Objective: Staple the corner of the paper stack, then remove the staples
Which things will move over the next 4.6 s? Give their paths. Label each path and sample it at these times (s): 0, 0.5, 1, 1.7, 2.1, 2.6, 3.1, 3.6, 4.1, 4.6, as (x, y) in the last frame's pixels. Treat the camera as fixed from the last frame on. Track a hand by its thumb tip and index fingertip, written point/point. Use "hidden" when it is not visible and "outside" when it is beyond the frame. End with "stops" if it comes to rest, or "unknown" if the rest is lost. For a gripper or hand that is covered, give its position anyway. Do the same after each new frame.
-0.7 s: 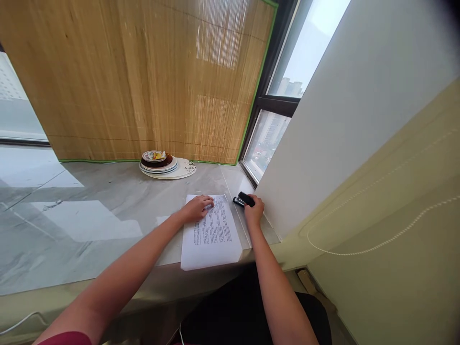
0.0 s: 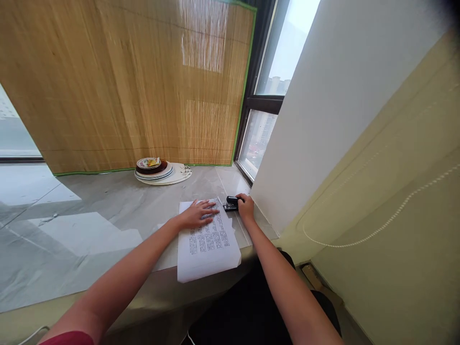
black stapler: (232, 204) (234, 190) (213, 191) (209, 210) (213, 211) (214, 210) (212, 209) (214, 202) (223, 205) (220, 212)
left hand: (213, 220)/(220, 213) (205, 211)/(212, 213) (190, 199)/(195, 201) (200, 197)/(204, 197) (199, 193)/(204, 195) (203, 194)/(206, 197) (198, 191)/(203, 193) (192, 187)/(205, 195) (191, 191)/(195, 187) (204, 199)/(206, 189)
right hand: (240, 202)/(234, 198) (241, 196)/(240, 191) (214, 196)/(216, 191) (212, 216)/(210, 207) (226, 211)/(221, 206) (225, 211)/(222, 205) (213, 216)/(209, 205) (215, 207)/(207, 205) (221, 209)/(221, 200) (203, 200)/(196, 198)

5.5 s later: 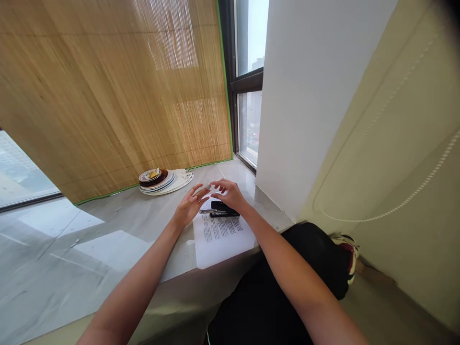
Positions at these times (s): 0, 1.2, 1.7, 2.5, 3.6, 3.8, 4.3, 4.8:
small strip of staples: (209, 187) hidden (237, 185) stops
left hand: (199, 196)/(203, 184) (186, 196)/(189, 188) (189, 197)/(188, 196) (188, 196)/(193, 194) (213, 205)/(210, 197) (214, 207)/(212, 200) stops
right hand: (211, 195)/(209, 186) (239, 187)/(236, 187) (249, 184)/(246, 176) (246, 179)/(247, 173) (226, 207)/(223, 197) stops

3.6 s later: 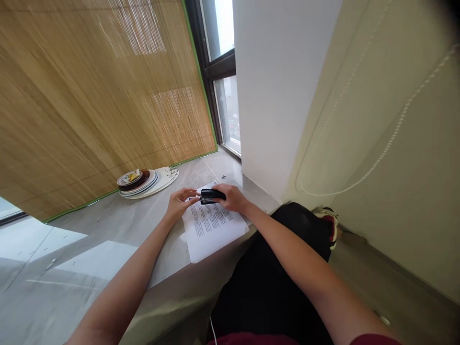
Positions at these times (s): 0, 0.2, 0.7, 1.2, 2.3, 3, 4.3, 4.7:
black stapler: (213, 196) (212, 198) (213, 197) (215, 198) (216, 205) (236, 184) (223, 193) (222, 195)
left hand: (200, 200)/(197, 192) (202, 201)/(199, 195) (202, 201)/(201, 196) (202, 200)/(201, 197) (209, 209)/(205, 201) (209, 211)/(213, 201) (215, 223)/(223, 206) (216, 223)/(222, 206)
right hand: (215, 200)/(210, 190) (215, 201)/(210, 192) (215, 200)/(210, 193) (216, 201)/(211, 194) (217, 208)/(212, 199) (235, 188)/(233, 180) (222, 197)/(211, 189) (220, 195)/(211, 191)

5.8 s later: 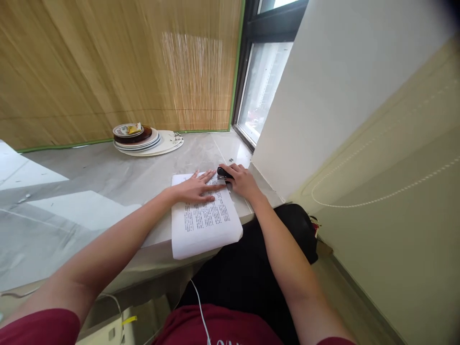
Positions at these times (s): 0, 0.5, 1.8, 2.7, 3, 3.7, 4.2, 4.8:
black stapler: (226, 174) (209, 181) (199, 186) (215, 177) (215, 178) (219, 173) (216, 178) (215, 180)
left hand: (215, 199)/(224, 186) (185, 160)/(190, 159) unknown
right hand: (229, 176)/(220, 164) (211, 184)/(208, 170) (196, 172)/(192, 164) (213, 184)/(214, 178) (217, 183)/(214, 174) (225, 177)/(220, 166) (226, 170)/(222, 170) (220, 172)/(218, 169)

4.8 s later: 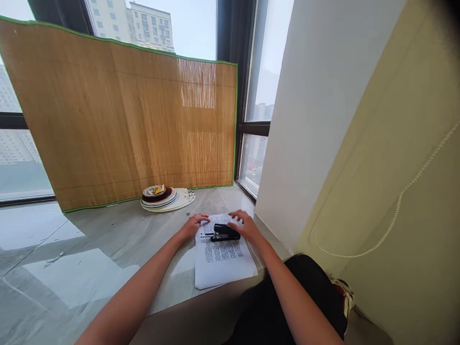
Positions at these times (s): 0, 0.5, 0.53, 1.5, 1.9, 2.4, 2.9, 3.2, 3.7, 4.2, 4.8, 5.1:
black stapler: (225, 233) (209, 213) (208, 212) (222, 233) (217, 238) (218, 239) (218, 239) (218, 239) (218, 239) (218, 239) (222, 231) (231, 223)
left hand: (201, 223)/(211, 221) (194, 205)/(204, 205) (193, 205)/(203, 206) (197, 206)/(201, 205) (200, 206)/(205, 205) (205, 209)/(209, 207) (206, 210)/(209, 207) (192, 212)/(194, 211) (191, 218)/(192, 217) (202, 208)/(200, 201) (203, 209)/(202, 207) (205, 210)/(205, 209)
right hand: (229, 224)/(228, 222) (213, 214)/(207, 211) (211, 214)/(204, 211) (221, 240)/(216, 232) (212, 244)/(214, 236) (205, 216)/(205, 214) (207, 213)/(204, 213) (238, 210)/(237, 208) (242, 216)/(240, 215) (217, 216)/(218, 214) (214, 235)/(212, 227) (226, 224)/(224, 218)

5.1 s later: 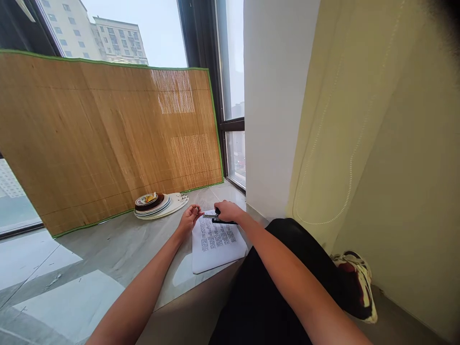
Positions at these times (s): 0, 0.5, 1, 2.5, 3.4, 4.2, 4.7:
black stapler: (224, 217) (223, 222) (225, 220) (214, 224) (240, 209) (234, 216) (231, 217)
left hand: (198, 208)/(198, 208) (208, 215)/(210, 213) (212, 222)/(212, 219) (213, 226)/(208, 219) (215, 229)/(216, 224) (215, 236)/(225, 226) (216, 237)/(226, 227)
right hand: (220, 217)/(217, 213) (219, 222)/(215, 217) (221, 221)/(218, 217) (214, 226)/(209, 223) (235, 210)/(232, 206) (233, 221)/(229, 215) (230, 222)/(226, 216)

